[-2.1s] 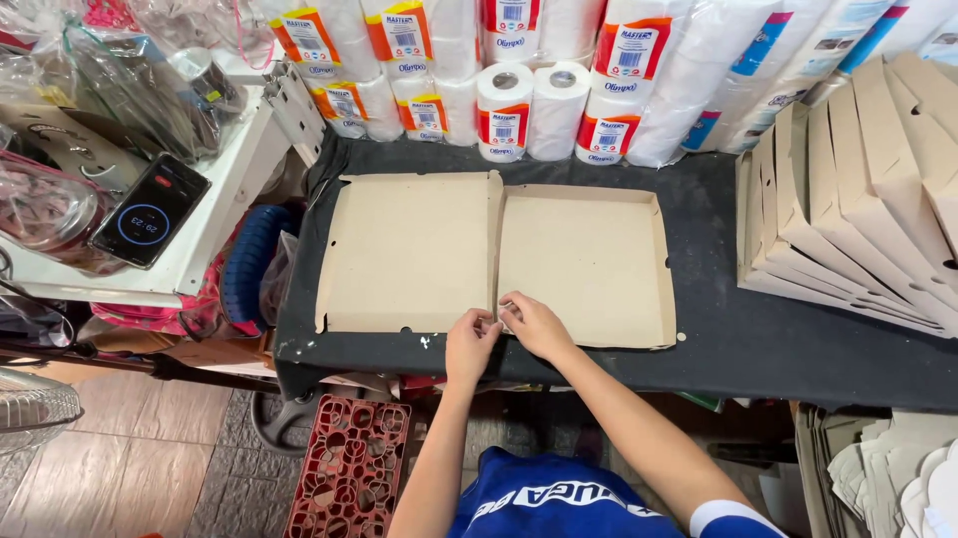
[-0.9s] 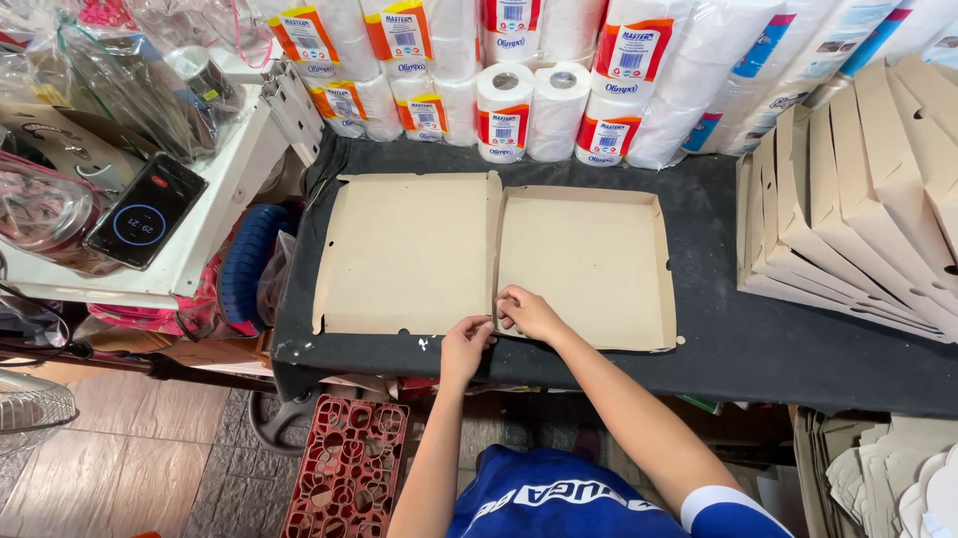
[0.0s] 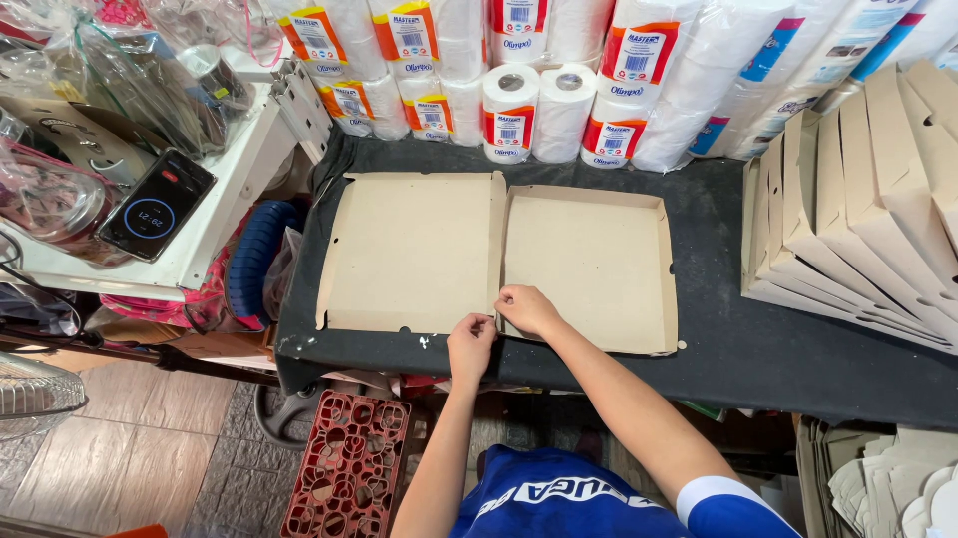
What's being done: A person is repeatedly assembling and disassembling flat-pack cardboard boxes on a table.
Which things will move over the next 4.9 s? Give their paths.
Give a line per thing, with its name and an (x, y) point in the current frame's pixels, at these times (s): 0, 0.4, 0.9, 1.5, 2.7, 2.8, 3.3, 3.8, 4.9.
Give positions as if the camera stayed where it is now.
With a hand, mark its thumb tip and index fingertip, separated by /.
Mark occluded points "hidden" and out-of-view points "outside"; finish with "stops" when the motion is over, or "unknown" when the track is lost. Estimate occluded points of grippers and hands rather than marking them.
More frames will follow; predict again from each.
brown cardboard box tray: (587, 269) (587, 270) (588, 269) (588, 269) (585, 269) (584, 269) (589, 264) (551, 270) (538, 265)
left hand: (491, 324)/(495, 323) (492, 323)/(493, 324) (495, 322)/(496, 328) (492, 322)/(497, 326) (498, 327)/(480, 313) (504, 331)/(480, 312) (496, 301)/(493, 282) (545, 322)/(544, 303) (619, 326)/(615, 329)
right hand: (496, 306)/(504, 314) (495, 308)/(501, 315) (493, 308)/(499, 317) (493, 310)/(500, 317) (550, 298)/(547, 295) (592, 285)/(590, 280) (661, 325)/(650, 313) (553, 366)/(544, 353) (640, 325)/(641, 316)

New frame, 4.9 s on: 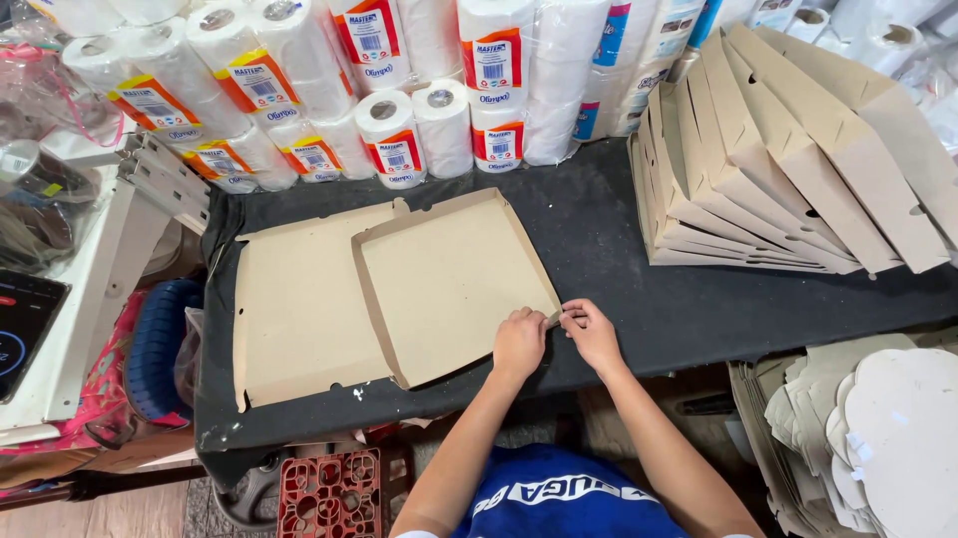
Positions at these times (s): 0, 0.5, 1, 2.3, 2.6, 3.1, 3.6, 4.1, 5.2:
brown cardboard box tray: (455, 284) (454, 286) (437, 295) (428, 292) (429, 294) (431, 296) (399, 302) (404, 307) (485, 343)
left hand: (546, 323)/(544, 326) (533, 338)/(532, 342) (524, 329)/(513, 321) (510, 357)/(511, 355) (509, 346)/(506, 352) (502, 367)/(498, 369) (461, 396)/(456, 379) (362, 351)/(369, 343) (323, 368)/(288, 347)
right hand: (564, 318)/(564, 308) (568, 323)/(553, 301) (515, 375)/(509, 380) (518, 347)/(523, 347) (518, 344)/(525, 344) (537, 356)/(527, 333) (469, 396)/(463, 399) (499, 326)/(479, 318) (527, 237)/(505, 248)

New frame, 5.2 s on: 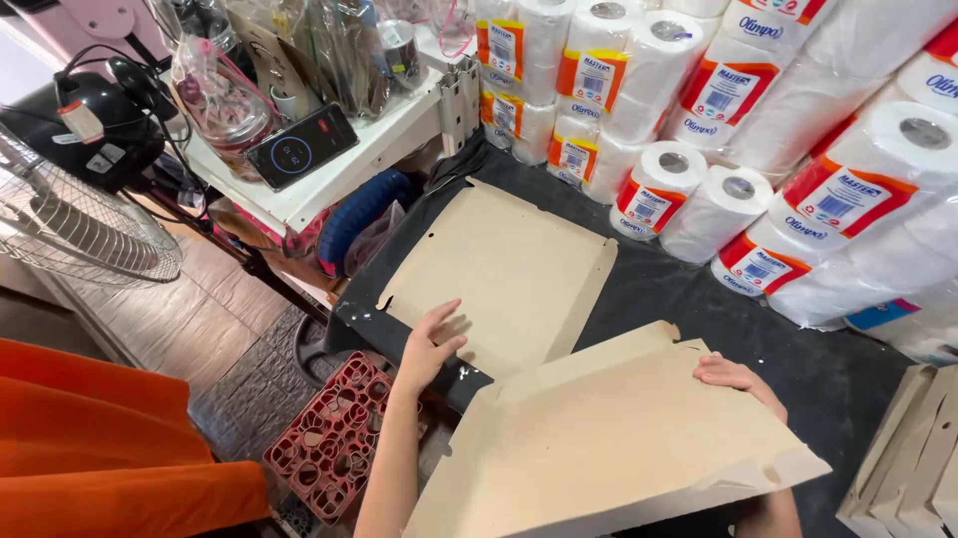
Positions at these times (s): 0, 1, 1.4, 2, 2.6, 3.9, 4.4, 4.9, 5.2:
brown cardboard box tray: (614, 441) (495, 266) (501, 278) (503, 280) (500, 283) (493, 280) (492, 277) (495, 283) (494, 285)
left hand: (465, 336)/(453, 297) (389, 268)/(378, 252) (410, 257)/(401, 241) (421, 258)/(420, 241) (460, 256)/(451, 236) (582, 266)/(582, 240) unknown
right hand: (742, 389)/(706, 377) (585, 284)/(595, 275) (560, 302)/(584, 300) (554, 328)/(584, 326) (547, 332)/(562, 313) (519, 380)/(518, 370) (526, 377)/(545, 352) (540, 389)/(550, 379) (519, 393)/(538, 378)

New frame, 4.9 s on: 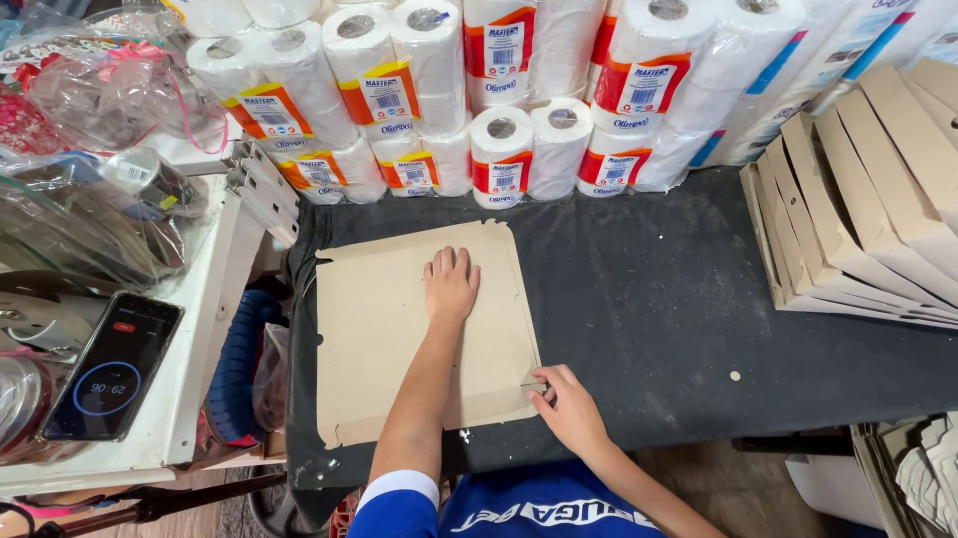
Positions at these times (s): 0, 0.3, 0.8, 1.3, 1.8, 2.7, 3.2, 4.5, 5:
brown cardboard box tray: (937, 99) (937, 99) (937, 99) (937, 99) (937, 99) (937, 99) (937, 99) outside outside
left hand: (478, 268)/(465, 251) (491, 292)/(477, 271) (512, 361)/(499, 332) (508, 356)/(498, 332) (511, 365)/(501, 334) (603, 359)/(609, 342) (780, 349)/(777, 329) (884, 357)/(872, 331) (840, 331)/(834, 309)
right hand: (533, 393)/(532, 376) (518, 410)/(523, 384) (527, 392)/(526, 383) (527, 387)/(531, 369) (530, 393)/(533, 376) (614, 372)/(611, 362) (862, 325)/(859, 313) outside outside

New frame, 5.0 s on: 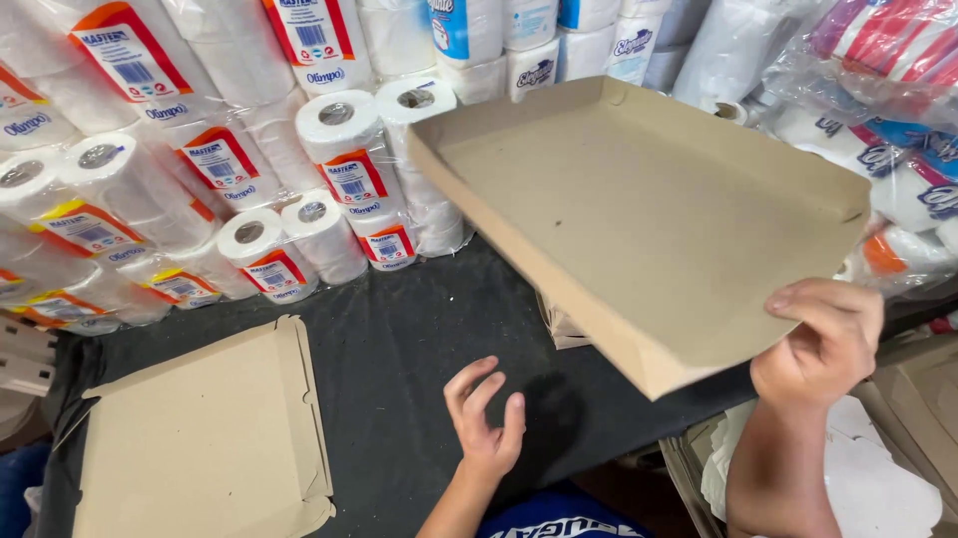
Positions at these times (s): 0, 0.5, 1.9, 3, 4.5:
brown cardboard box tray: (644, 224) (424, 350) (366, 382) (369, 381) (337, 393)
left hand: (518, 392)/(507, 373) (441, 492)/(418, 500) (426, 464)/(441, 451) (440, 448)/(447, 448) (406, 458)/(416, 445)
right hand: (798, 307)/(784, 297) (564, 369)/(555, 359) (461, 443)/(470, 411) (476, 432)/(471, 405) (447, 417)/(444, 421)

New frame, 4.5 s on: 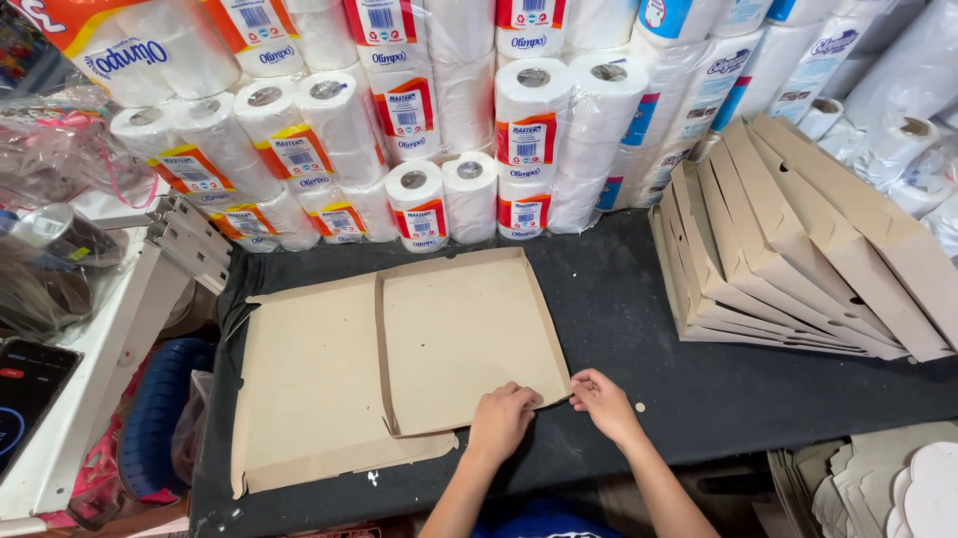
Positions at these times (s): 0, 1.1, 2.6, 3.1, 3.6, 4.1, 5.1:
left hand: (525, 413)/(536, 403) (562, 405)/(547, 409) (548, 419)/(552, 413) (559, 410)/(557, 410) (562, 392)/(545, 378) (514, 408)/(545, 396) (563, 395)/(563, 400)
right hand: (573, 382)/(567, 385) (576, 392)/(572, 389) (581, 400)/(577, 403) (581, 401)/(577, 396) (548, 460)/(538, 459) (585, 380)/(581, 387) (580, 387)/(580, 391)

